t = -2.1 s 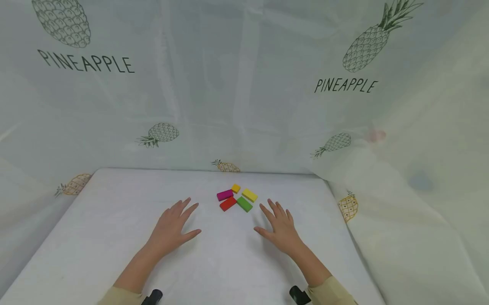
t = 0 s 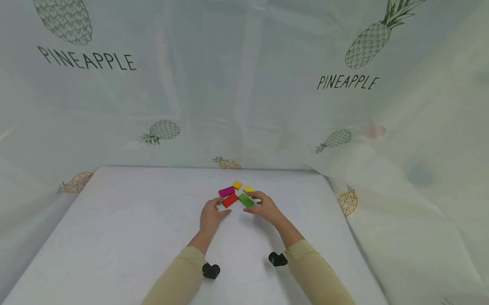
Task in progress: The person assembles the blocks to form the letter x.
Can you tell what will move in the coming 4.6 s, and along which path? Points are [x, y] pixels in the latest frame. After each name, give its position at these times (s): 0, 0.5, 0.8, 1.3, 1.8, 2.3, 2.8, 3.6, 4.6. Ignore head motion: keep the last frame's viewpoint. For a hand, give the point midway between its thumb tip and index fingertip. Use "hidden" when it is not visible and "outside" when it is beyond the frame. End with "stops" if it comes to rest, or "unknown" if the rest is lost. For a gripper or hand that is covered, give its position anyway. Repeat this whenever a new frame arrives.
red rectangular block: [230, 201] [231, 200] [230, 200] [229, 200] [229, 201] [227, 203] [220, 208] [213, 215] [212, 224]
left hand: [227, 206] [226, 206] [225, 206] [225, 206] [225, 207] [222, 209] [215, 215] [207, 224] [207, 233]
right hand: [246, 203] [243, 205] [242, 208] [241, 209] [241, 208] [238, 207] [232, 212] [223, 218] [221, 224]

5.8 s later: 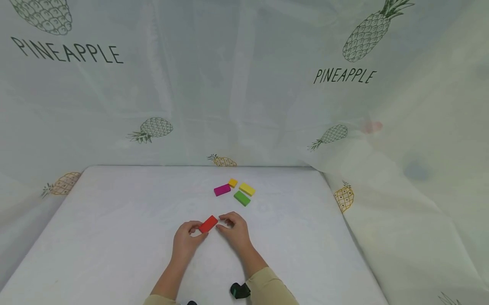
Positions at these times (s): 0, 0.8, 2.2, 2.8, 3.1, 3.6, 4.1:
right hand: [217, 224] [216, 224] [233, 191] stops

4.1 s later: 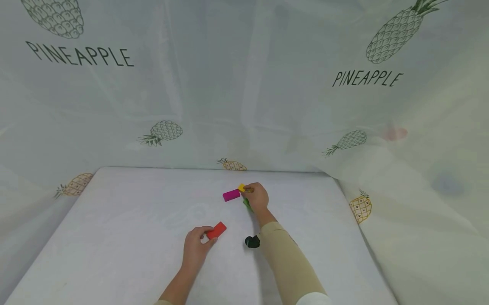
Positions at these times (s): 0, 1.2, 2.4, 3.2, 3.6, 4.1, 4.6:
small orange-yellow cube: [241, 188] [241, 188] [233, 211] [230, 219] stops
right hand: [244, 193] [243, 192] [235, 216] [230, 224] stops

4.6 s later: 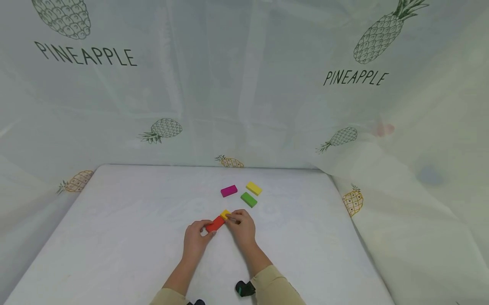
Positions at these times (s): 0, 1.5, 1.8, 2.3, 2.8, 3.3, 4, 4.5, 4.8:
right hand: [226, 221] [224, 222] [225, 222] [227, 219] [226, 219] [226, 220] [240, 203] [247, 201] [247, 202]

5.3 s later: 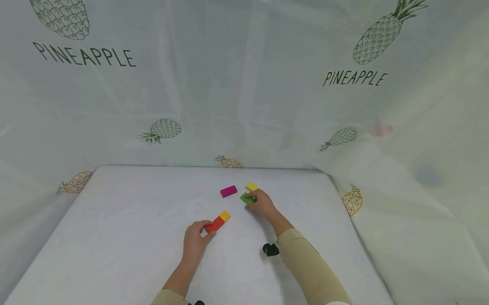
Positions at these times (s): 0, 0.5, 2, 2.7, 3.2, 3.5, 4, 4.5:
green rectangular block: [248, 199] [248, 198] [240, 197] [235, 202] [234, 206] stops
right hand: [245, 204] [246, 204] [239, 199] [234, 205] [233, 208] stops

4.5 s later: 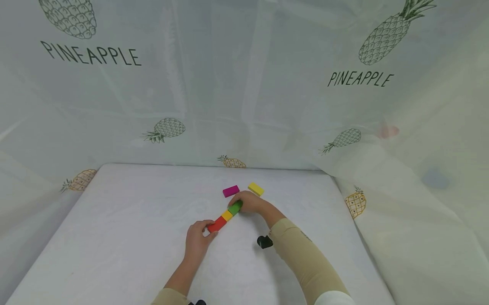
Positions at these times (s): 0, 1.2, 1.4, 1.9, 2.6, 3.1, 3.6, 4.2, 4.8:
right hand: [234, 211] [240, 207] [240, 207] [240, 206] [239, 206] [240, 206] [239, 206] [243, 200] [253, 195]

